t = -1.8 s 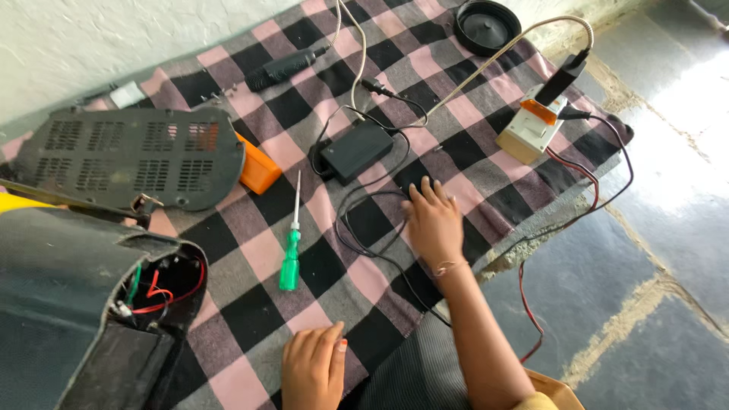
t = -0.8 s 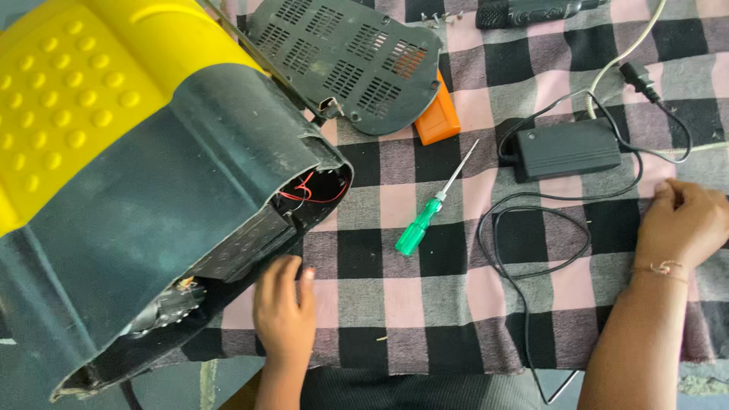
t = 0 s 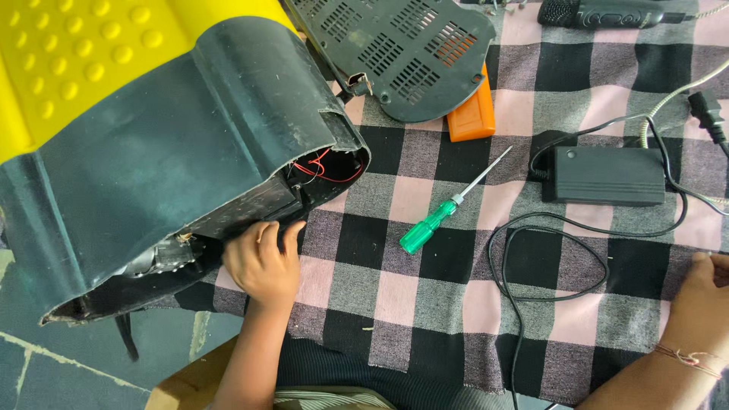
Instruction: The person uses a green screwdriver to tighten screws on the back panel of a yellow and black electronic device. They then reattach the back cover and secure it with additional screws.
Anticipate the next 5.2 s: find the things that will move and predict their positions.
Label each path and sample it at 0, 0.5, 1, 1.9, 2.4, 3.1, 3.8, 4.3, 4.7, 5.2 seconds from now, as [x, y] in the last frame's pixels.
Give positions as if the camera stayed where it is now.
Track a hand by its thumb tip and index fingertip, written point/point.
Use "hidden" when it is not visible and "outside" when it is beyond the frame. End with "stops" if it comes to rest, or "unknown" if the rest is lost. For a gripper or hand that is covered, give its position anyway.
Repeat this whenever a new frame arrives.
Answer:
right hand: [698, 270]/[700, 272] [684, 287]/[688, 283] [296, 219]/[300, 210] [302, 208]/[301, 196] [303, 197]/[311, 192] [301, 204]/[303, 196] [301, 203]/[304, 196] [299, 201]/[305, 198] [298, 199]/[304, 195] [299, 200]/[309, 198]

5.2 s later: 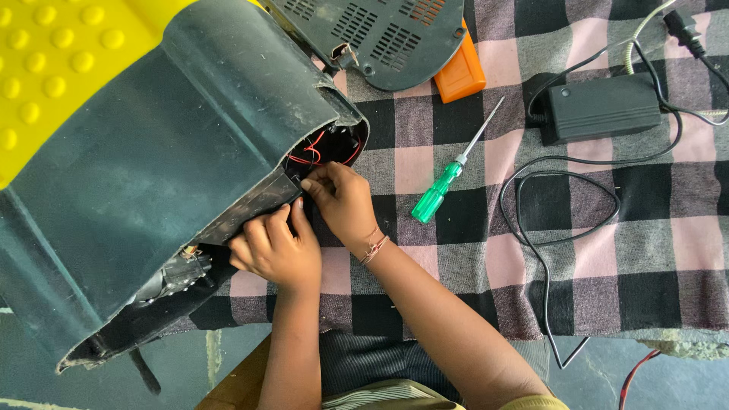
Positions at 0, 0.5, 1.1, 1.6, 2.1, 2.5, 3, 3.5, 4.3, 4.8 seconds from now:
green-handled screwdriver: [454, 169] [454, 169] [488, 227] [378, 249] [369, 249] [368, 246] [370, 247] [377, 239] stops
left hand: [297, 198]/[288, 209] [298, 197]/[288, 209] [297, 199]/[291, 206] [353, 208]/[362, 194] [336, 210]/[347, 198] [336, 209]/[347, 196] [336, 207]/[347, 196] [339, 201]/[343, 205] [345, 205]/[349, 202] [342, 201]/[348, 199]
right hand: [304, 185]/[315, 181] [333, 205]/[337, 200] [496, 267]/[500, 264] [382, 303]/[400, 283] [377, 294]/[389, 278] [377, 292]/[389, 277] [376, 290]/[389, 272] [394, 263]/[392, 248] [377, 274]/[386, 255] [379, 271]/[384, 256]

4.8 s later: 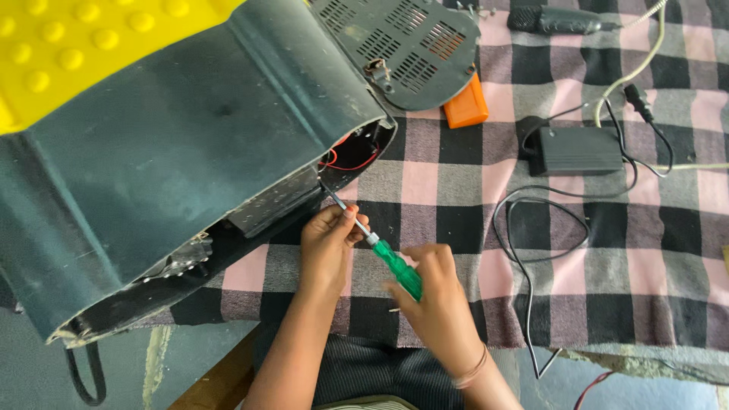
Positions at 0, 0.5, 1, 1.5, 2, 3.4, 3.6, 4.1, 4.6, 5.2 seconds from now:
left hand: [350, 211]/[355, 211] [352, 212]/[362, 213] [349, 212]/[360, 208] [358, 221]/[361, 214] [354, 222]/[355, 209] [360, 221]/[362, 211] [358, 221]/[360, 212] [364, 228]/[369, 215] [359, 229]/[362, 226] [361, 219]/[364, 225]
right hand: [398, 274]/[400, 261] [411, 252]/[411, 252] [421, 260]/[409, 272] [399, 285]/[419, 260] [407, 281]/[405, 277] [400, 286]/[405, 249] [396, 279]/[404, 249] [418, 248]/[392, 264] [400, 296]/[403, 256] [411, 251]/[399, 273]

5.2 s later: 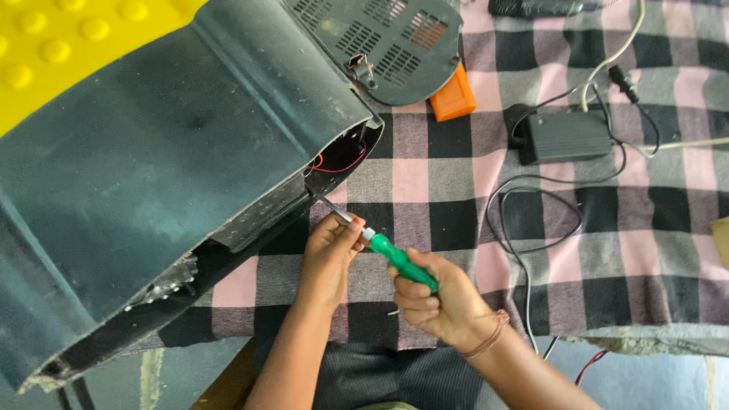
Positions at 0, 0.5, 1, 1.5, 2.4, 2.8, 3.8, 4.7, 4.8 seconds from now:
green-handled screwdriver: [378, 241] [378, 252] [365, 254] [380, 241] [373, 247] [382, 241] [388, 239] [378, 239] [381, 236]
left hand: [358, 217]/[362, 223] [357, 224]/[364, 219] [353, 223]/[360, 219] [350, 218]/[363, 205] [351, 216]/[354, 210] [363, 220]/[362, 209] [363, 220]/[367, 207] [356, 211]/[357, 210] [357, 210]/[359, 210]
right hand: [413, 248]/[402, 272] [395, 302]/[406, 258] [370, 281]/[386, 258] [407, 248]/[384, 264] [390, 271]/[384, 250] [410, 251]/[387, 256] [422, 247]/[401, 264] [398, 267]/[396, 253] [410, 250]/[390, 262]

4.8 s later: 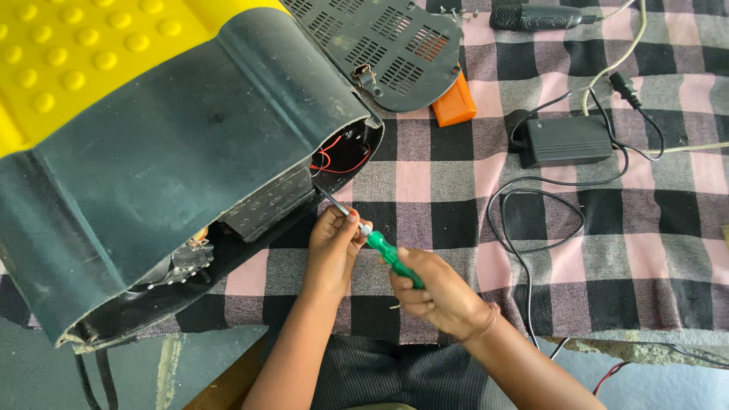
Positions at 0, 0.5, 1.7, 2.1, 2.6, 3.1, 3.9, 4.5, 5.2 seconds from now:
left hand: [354, 215]/[355, 215] [356, 215]/[357, 214] [365, 227]/[359, 212] [369, 224]/[362, 218] [364, 226]/[361, 222] [357, 220]/[364, 217] [371, 223]/[370, 217] [368, 229]/[379, 222] [361, 229]/[378, 224]
right hand: [401, 252]/[383, 263] [388, 285]/[396, 248] [395, 266]/[404, 240] [397, 263]/[386, 268] [384, 273]/[386, 240] [384, 249]/[373, 264] [386, 267]/[399, 249] [403, 255]/[386, 268] [403, 259]/[385, 264]

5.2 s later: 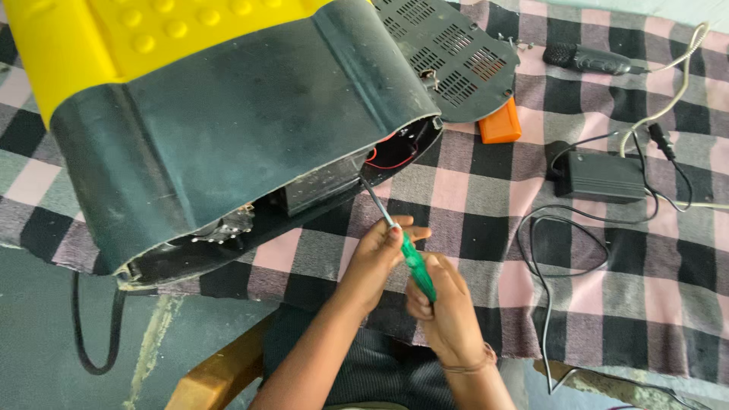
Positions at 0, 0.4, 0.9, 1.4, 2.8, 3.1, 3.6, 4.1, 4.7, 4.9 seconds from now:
green-handled screwdriver: [404, 243] [387, 249] [378, 250] [387, 251] [385, 258] [381, 262] [373, 263] [376, 265] [381, 255] [385, 250]
left hand: [397, 226]/[412, 224] [394, 230]/[397, 231] [388, 225]/[392, 226] [391, 224]/[405, 223] [390, 227]/[395, 236] [386, 227]/[391, 238] [381, 228]/[386, 237] [380, 228]/[384, 240] [378, 225]/[392, 227] [376, 225]/[399, 227]
right hand: [433, 261]/[413, 264] [400, 278]/[405, 271] [396, 272]/[379, 275] [411, 270]/[386, 279] [382, 297]/[392, 266] [379, 297]/[392, 265] [373, 299]/[386, 269] [377, 300]/[385, 268] [385, 288]/[380, 272] [404, 279]/[382, 269]

